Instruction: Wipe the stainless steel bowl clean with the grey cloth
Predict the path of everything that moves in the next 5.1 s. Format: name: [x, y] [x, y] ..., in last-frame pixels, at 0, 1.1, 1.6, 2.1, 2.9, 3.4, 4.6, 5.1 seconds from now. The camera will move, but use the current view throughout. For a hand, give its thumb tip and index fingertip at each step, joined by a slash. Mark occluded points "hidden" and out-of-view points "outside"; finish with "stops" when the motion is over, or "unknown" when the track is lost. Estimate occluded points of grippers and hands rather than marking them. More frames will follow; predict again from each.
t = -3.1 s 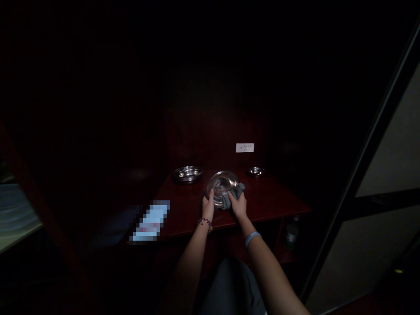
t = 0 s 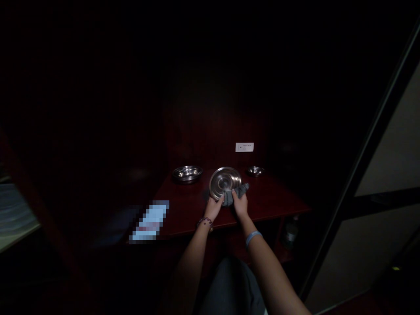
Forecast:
left hand: [224, 197]/[221, 190] [212, 188]/[213, 185] [219, 193]/[216, 188] [216, 193]/[216, 190] unknown

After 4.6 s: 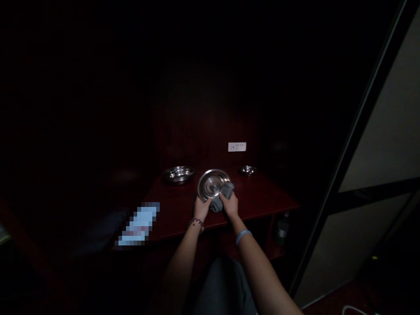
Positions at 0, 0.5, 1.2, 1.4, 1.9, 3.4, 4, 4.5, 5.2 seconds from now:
right hand: [221, 194]/[224, 190] [226, 190]/[225, 191] [225, 191]/[225, 192] [226, 190]/[226, 191] [224, 191]/[224, 192] [228, 188]/[225, 192] [224, 192]/[224, 193] [223, 191]/[224, 192] [220, 193]/[226, 186]

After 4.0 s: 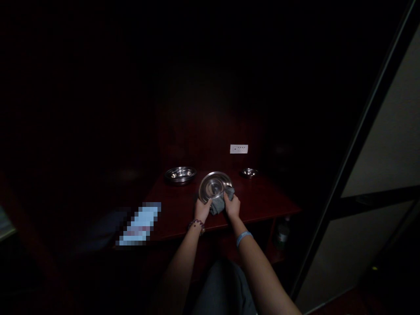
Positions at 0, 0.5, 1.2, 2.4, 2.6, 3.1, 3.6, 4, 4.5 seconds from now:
grey cloth: [221, 200] [221, 201] [221, 198] [221, 197] [220, 198] [228, 194] [224, 196] stops
right hand: [225, 193]/[225, 195] [225, 192]/[225, 194] [222, 194]/[228, 188] [222, 194]/[221, 194] [220, 194]/[219, 195] [231, 190]/[233, 188] [223, 194]/[226, 191] [223, 194]/[228, 189] [227, 191]/[225, 193]

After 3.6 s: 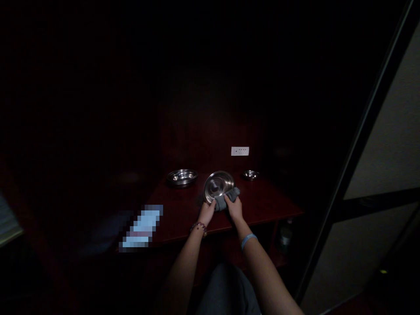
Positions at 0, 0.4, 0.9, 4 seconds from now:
left hand: [218, 199]/[216, 194] [213, 197]/[213, 192] [217, 198]/[208, 189] [217, 197]/[210, 189]

